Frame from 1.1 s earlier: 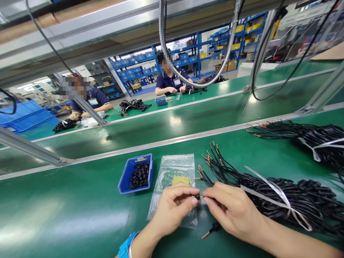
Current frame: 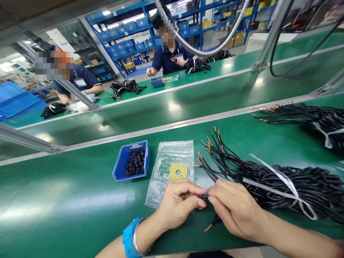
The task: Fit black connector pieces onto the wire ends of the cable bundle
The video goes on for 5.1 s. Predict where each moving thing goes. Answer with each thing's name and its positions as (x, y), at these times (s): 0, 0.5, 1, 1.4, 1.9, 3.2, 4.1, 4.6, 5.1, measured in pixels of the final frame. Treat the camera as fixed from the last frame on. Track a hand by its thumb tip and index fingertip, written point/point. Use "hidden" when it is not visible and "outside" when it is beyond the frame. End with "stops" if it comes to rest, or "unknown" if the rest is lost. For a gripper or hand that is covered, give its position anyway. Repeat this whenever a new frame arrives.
black cable with fitted connector: (216, 220) (216, 220) (216, 220) (216, 220) (216, 220) (216, 220) (216, 220) (208, 213) (206, 207)
black cable with stripped wire ends: (207, 196) (207, 198) (207, 191) (207, 193) (208, 192) (208, 193) (222, 215) (215, 208) (208, 202)
black connector piece: (202, 196) (204, 198) (202, 192) (203, 194) (204, 193) (203, 193) (217, 218) (212, 210) (209, 205)
left hand: (209, 203)/(207, 194) (214, 202)/(210, 195) (212, 200)/(204, 192) (215, 204)/(206, 193) (215, 200)/(208, 193) (193, 193)/(197, 182) (207, 201)/(216, 204) (207, 200)/(211, 195) (205, 190)/(207, 190)
right hand: (213, 198)/(212, 207) (211, 196)/(213, 208) (211, 192)/(208, 199) (211, 193)/(209, 202) (211, 191)/(209, 199) (209, 193)/(209, 201) (221, 182)/(220, 180) (222, 206)/(220, 210) (218, 197)/(220, 206)

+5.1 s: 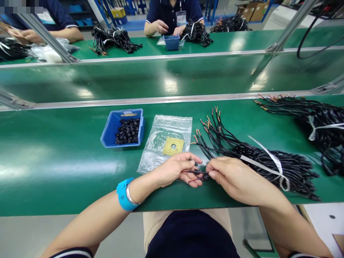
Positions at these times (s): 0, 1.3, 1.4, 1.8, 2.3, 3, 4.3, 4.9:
black cable with fitted connector: (203, 176) (206, 196) stops
black cable with stripped wire ends: (204, 173) (210, 192) stops
black connector piece: (206, 175) (205, 198) stops
left hand: (201, 163)/(201, 164) (134, 126)/(136, 121) (134, 127)/(138, 125) (134, 126)/(138, 126) (130, 131)/(137, 129) (132, 130)/(137, 131) (178, 147)/(176, 143) (174, 150)/(182, 143)
right hand: (212, 170)/(211, 177) (212, 158)/(210, 162) (208, 157)/(210, 161) (209, 157)/(208, 156) (214, 159)/(206, 155) (205, 158)/(204, 160) (206, 161)/(198, 155) (207, 162)/(198, 155)

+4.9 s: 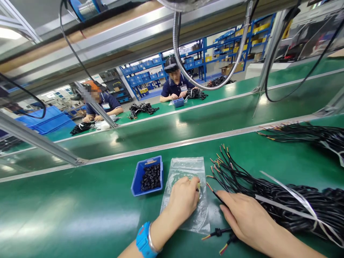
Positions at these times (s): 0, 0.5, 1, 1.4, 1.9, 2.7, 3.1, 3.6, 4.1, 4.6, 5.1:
black cable with stripped wire ends: (218, 197) (217, 207) (216, 206) (216, 209) (217, 209) (216, 207) (216, 207) (218, 209) stops
black connector piece: (197, 186) (208, 205) (210, 206) (211, 209) (213, 209) (205, 204) (209, 206) (211, 208) (212, 210) (216, 208) (215, 211)
left hand: (193, 192)/(199, 184) (216, 214)/(210, 202) (216, 210)/(213, 203) (221, 215)/(218, 209) (222, 216)/(217, 207) (214, 207)/(211, 202) (215, 210)/(214, 204) (216, 212)/(213, 206) (217, 214)/(216, 210) (222, 215)/(219, 208) (223, 218)/(218, 211)
right hand: (226, 204)/(216, 197) (220, 207)/(214, 208) (219, 207)/(219, 215) (219, 209)/(222, 219) (220, 209)/(223, 219) (220, 209)/(221, 214) (223, 210)/(218, 214) (222, 209)/(223, 219) (222, 211)/(226, 222) stops

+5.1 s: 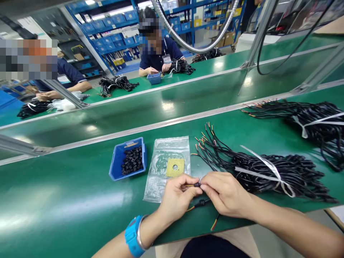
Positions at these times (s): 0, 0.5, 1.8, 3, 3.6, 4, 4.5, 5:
black cable with stripped wire ends: (201, 185) (202, 181) (203, 184) (206, 203) (228, 231) hidden hidden hidden
black connector piece: (197, 185) (197, 181) (200, 184) hidden (224, 237) hidden hidden hidden
black cable with stripped wire ends: hidden hidden hidden hidden (204, 174) (192, 185) (193, 183) (197, 174)
black cable with stripped wire ends: hidden hidden hidden hidden hidden (192, 183) (197, 182) (203, 170)
left hand: (204, 190)/(200, 185) (204, 186)/(198, 182) (208, 190)/(205, 186) (200, 207)/(206, 204) (227, 256)/(235, 234) (149, 162)/(156, 161) (134, 157)/(139, 156) (180, 171)/(182, 168)
right hand: (205, 184)/(206, 194) (205, 181)/(205, 188) (204, 182)/(208, 194) (206, 184)/(205, 190) (207, 174)/(209, 179) (195, 188)/(195, 189) (196, 186)/(201, 190) (201, 175)/(203, 182)

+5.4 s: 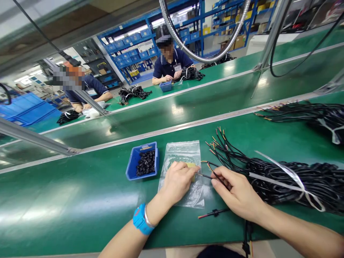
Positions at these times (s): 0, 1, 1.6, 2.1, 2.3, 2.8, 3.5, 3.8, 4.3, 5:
black cable with stripped wire ends: (210, 178) (212, 179) (212, 178) (210, 184) (209, 188) (208, 191) (209, 191) (209, 189) stops
black connector piece: (191, 173) (195, 175) (194, 176) (202, 185) (202, 188) (202, 191) (205, 192) (205, 190) (207, 191) (207, 189)
black cable with stripped wire ends: (214, 173) (223, 176) (223, 176) (223, 184) (220, 189) (219, 191) (217, 192) (216, 188) (214, 189) (213, 185)
left hand: (192, 173)/(200, 168) (198, 177)/(196, 172) (197, 178)/(196, 172) (209, 190)/(205, 183) (208, 192)/(205, 187) (205, 192)/(206, 190) (210, 195)/(208, 196) (211, 193)/(206, 193) stops
right hand: (215, 179)/(213, 183) (218, 180)/(216, 183) (217, 179)/(216, 183) (216, 184)/(216, 189) (214, 189)/(214, 194) (213, 191)/(212, 197) (213, 193)/(211, 198) (212, 189)/(212, 193) (214, 191)/(212, 196) (213, 187)/(215, 195)

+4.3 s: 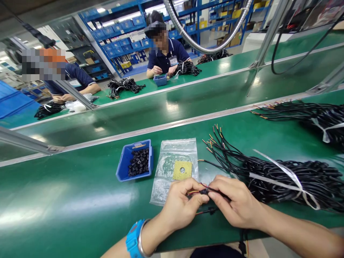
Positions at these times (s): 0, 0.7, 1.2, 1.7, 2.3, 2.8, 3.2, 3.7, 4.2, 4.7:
black cable with stripped wire ends: (209, 191) (209, 190) (211, 190) (206, 201) (217, 221) stops
black connector piece: (204, 191) (205, 190) (206, 190) (209, 204) (212, 223) stops
black cable with stripped wire ends: (213, 190) (213, 186) (215, 185) (209, 192) (209, 193) (206, 191) (204, 201) (203, 201) (203, 196) (210, 188)
black connector piece: hidden hidden hidden hidden hidden hidden hidden (155, 161) (170, 173) (187, 185)
left hand: (210, 195)/(207, 197) (212, 196)/(207, 195) (216, 203)/(210, 195) (140, 153)/(141, 149) (139, 158)/(143, 152) (140, 161)/(145, 160) (141, 163)/(148, 160) (156, 164)/(156, 159) (188, 175)/(196, 169) (190, 188)/(188, 182)
right hand: (213, 192)/(211, 198) (212, 188)/(214, 197) (209, 187)/(218, 198) (208, 195)/(217, 203) (205, 197)/(215, 206) (207, 194)/(209, 200) (210, 207)/(214, 210) (209, 206)/(214, 209) (205, 198)/(210, 203) (213, 190)/(207, 189)

